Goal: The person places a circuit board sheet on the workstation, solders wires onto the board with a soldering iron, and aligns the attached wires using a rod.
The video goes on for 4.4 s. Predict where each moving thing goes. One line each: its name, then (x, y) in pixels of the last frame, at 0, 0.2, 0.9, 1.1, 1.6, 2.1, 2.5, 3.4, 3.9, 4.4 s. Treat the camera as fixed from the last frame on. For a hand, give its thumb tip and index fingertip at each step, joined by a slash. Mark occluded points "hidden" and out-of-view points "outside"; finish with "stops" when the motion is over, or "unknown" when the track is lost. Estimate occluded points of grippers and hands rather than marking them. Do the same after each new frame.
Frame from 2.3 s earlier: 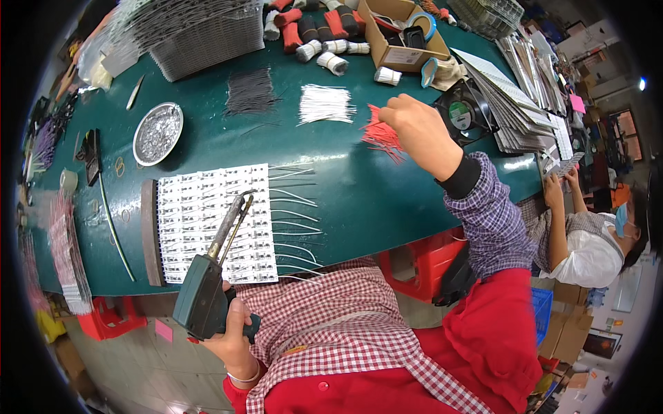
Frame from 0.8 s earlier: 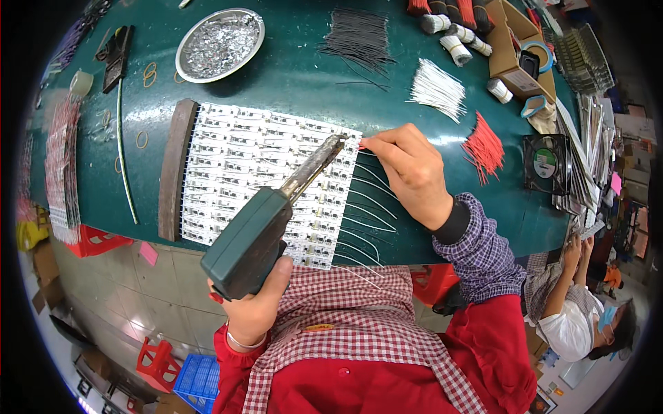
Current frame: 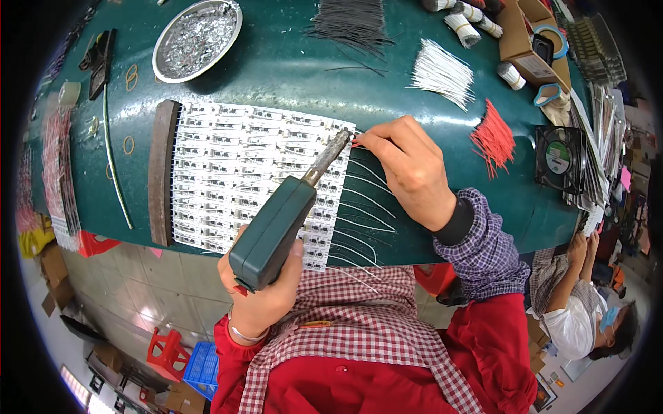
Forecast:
green soldering gun: (285, 212) (280, 216) (264, 229) (269, 230) (280, 228) (267, 237) (269, 244) (262, 251) (268, 256) (276, 255)
small bunch of red wires: (356, 142) (356, 142) (360, 151) (355, 153) (355, 154) (355, 152) (351, 166) (352, 164) (349, 181) (348, 179)
left hand: (294, 245)/(286, 233) (294, 250)/(285, 234) (280, 263)/(263, 240) (285, 262)/(269, 243) (292, 260)/(280, 244) (284, 269)/(268, 251) (284, 273)/(269, 256) (279, 280)/(264, 262) (281, 282)/(268, 266) (285, 283)/(276, 267)
right hand: (382, 154)/(370, 140) (379, 154)/(370, 139) (379, 166)/(374, 148) (376, 168)/(369, 150) (376, 171)/(368, 151) (376, 167)/(368, 151) (371, 179)/(364, 165) (373, 179)/(364, 162) (371, 194)/(362, 178) (370, 194)/(362, 178)

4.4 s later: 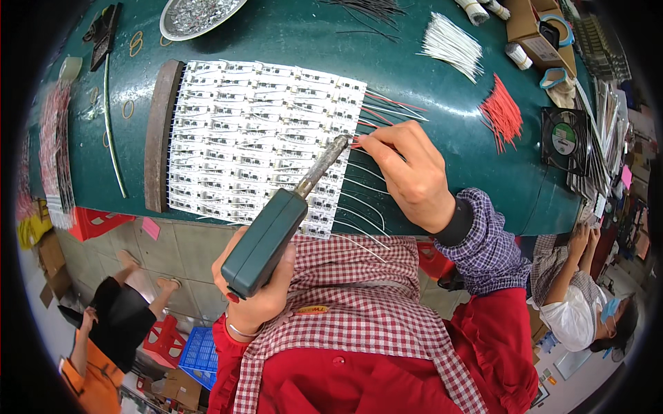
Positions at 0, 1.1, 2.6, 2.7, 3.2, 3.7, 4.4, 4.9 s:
green soldering gun: (277, 223) (276, 235) (277, 247) (277, 247) (268, 253) (279, 245) (260, 256) (273, 254)
small bunch of red wires: (356, 142) (351, 156) (348, 169) (348, 169) (348, 167) (348, 166) (347, 183) (345, 180)
left hand: (286, 253)/(276, 235) (285, 264)/(276, 245) (283, 273)/(276, 259) (283, 273)/(276, 259) (280, 278)/(270, 263) (285, 271)/(279, 258) (277, 283)/(262, 263) (287, 282)/(278, 268)
right hand: (379, 159)/(372, 141) (375, 173)/(367, 153) (369, 184)/(360, 165) (369, 184)/(361, 165) (370, 184)/(360, 165) (371, 182)/(358, 164) (371, 195)/(359, 179) (366, 197)/(356, 179)

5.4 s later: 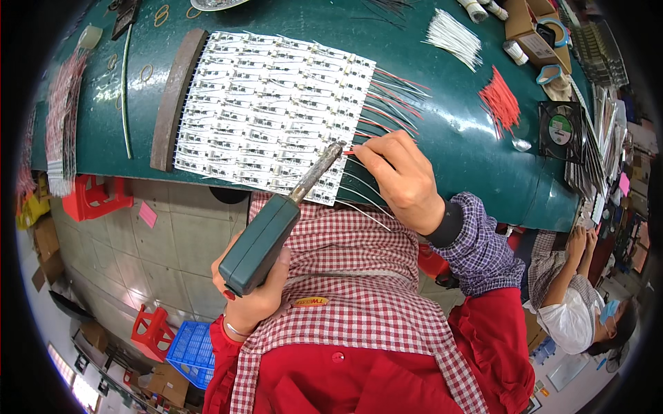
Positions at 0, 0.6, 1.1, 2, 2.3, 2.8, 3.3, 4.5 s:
green soldering gun: (271, 225) (267, 234) (274, 237) (265, 241) (263, 240) (271, 243) (277, 242) (268, 254)
small bunch of red wires: (351, 152) (350, 163) (351, 163) (365, 165) (392, 184) (350, 172) (348, 172) (348, 184)
left hand: (283, 255)/(274, 237) (278, 263)/(267, 245) (281, 266)/(274, 251) (280, 269)/(270, 254) (276, 269)/(266, 253) (281, 273)/(273, 259) (284, 272)/(276, 258) (280, 282)/(270, 268)
right hand: (371, 169)/(363, 150) (369, 179)/(362, 162) (371, 177)/(364, 162) (387, 181)/(380, 165) (410, 196)/(407, 185) (366, 182)/(358, 177) (365, 186)/(358, 175) (364, 194)/(358, 186)

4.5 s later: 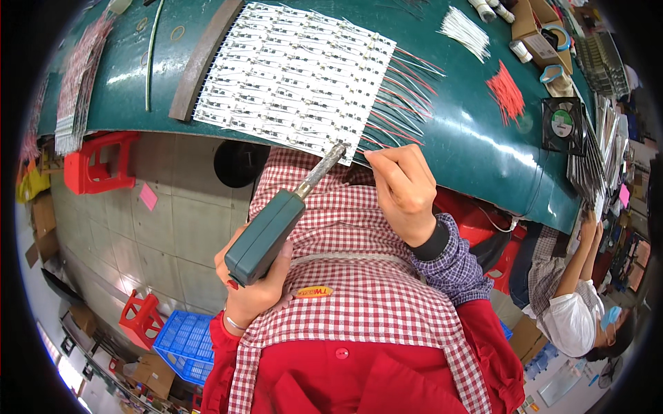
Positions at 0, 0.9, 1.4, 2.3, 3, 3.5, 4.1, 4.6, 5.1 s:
green soldering gun: (277, 217) (274, 222) (269, 226) (280, 230) (170, 204) (95, 251) (92, 217) (118, 98) (154, 53)
small bunch of red wires: (364, 152) (364, 150) (390, 161) (355, 161) (355, 165) hidden hidden hidden hidden
long thin white rod: (150, 52) (150, 52) (150, 52) (150, 52) (150, 52) (150, 52) (163, 47) (246, 37) (334, 111)
left hand: (285, 249)/(277, 232) (284, 250)/(276, 234) (282, 252)/(272, 238) (288, 256)/(280, 243) (202, 223)/(176, 196) (117, 240)/(105, 236) (107, 211)/(104, 205) (129, 104)/(143, 103) (158, 67)/(156, 77)
right hand: (377, 165)/(374, 153) (378, 164)/(375, 153) (401, 171)/(403, 161) (364, 167)/(365, 165) (367, 173)/(367, 166) (188, 73)/(180, 69) (167, 81)/(166, 76) (267, 91)/(246, 76) (326, 164)/(317, 147)

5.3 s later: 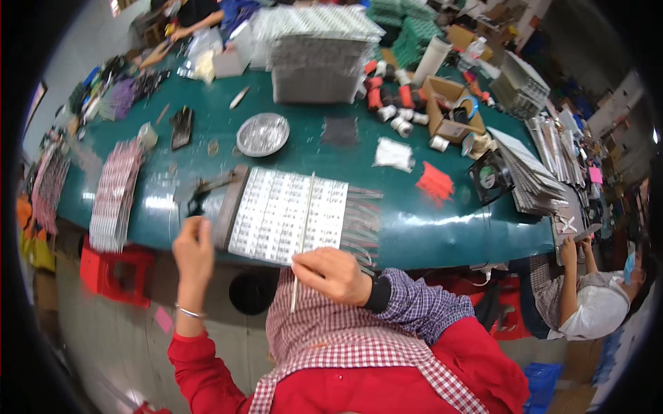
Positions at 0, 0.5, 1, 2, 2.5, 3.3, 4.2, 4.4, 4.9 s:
long thin white rod: (302, 242) (278, 265) (293, 309) (296, 315) (299, 316) (296, 316) (293, 317) (295, 313) (298, 295)
left hand: (205, 221)/(202, 219) (289, 334)/(290, 324) (287, 380)/(288, 371) (288, 379)/(290, 373) (292, 381)/(294, 375) (291, 379)/(293, 373) (290, 379)/(293, 373) (290, 376)/(293, 370) (294, 358)/(297, 352)
right hand: (305, 278)/(299, 268) (294, 318)/(286, 310) (330, 240)/(328, 239) (316, 244)/(318, 239) (310, 250)/(312, 243) (310, 255)/(311, 243) (309, 255)/(312, 251) (314, 255)/(315, 249) (338, 236)/(327, 215)

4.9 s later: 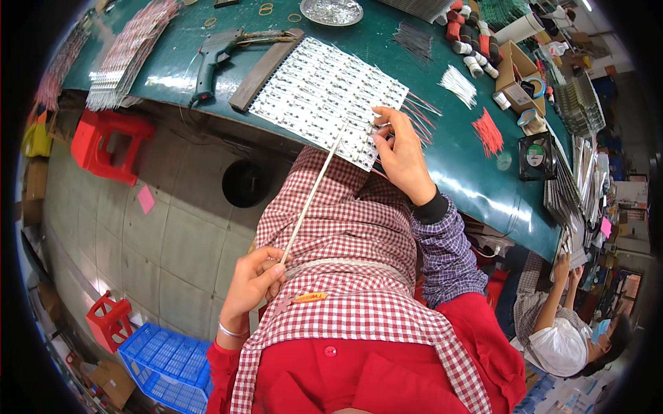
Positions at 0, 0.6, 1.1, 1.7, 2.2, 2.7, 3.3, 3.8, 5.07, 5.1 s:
long thin white rod: (314, 188) (340, 139) (349, 120) (352, 121) (368, 121) (385, 119) (366, 121) (367, 123) (362, 116) (363, 116)
left hand: (281, 265)/(286, 260) (306, 207)/(310, 202) (319, 176)/(320, 179) (324, 176)/(322, 173) (340, 179)/(339, 160) (349, 188)/(354, 160) (333, 181)/(345, 144) (327, 194)/(350, 150) (336, 154)/(353, 110) (336, 155)/(353, 111)
right hand: (379, 138)/(377, 111) (381, 141)/(376, 130) (381, 75)/(372, 67) (379, 81)/(378, 76) (395, 80)/(395, 75) (413, 74)/(411, 69) (382, 87)/(390, 80) (384, 93)/(389, 87) (371, 101)/(376, 95) (372, 102)/(377, 96)

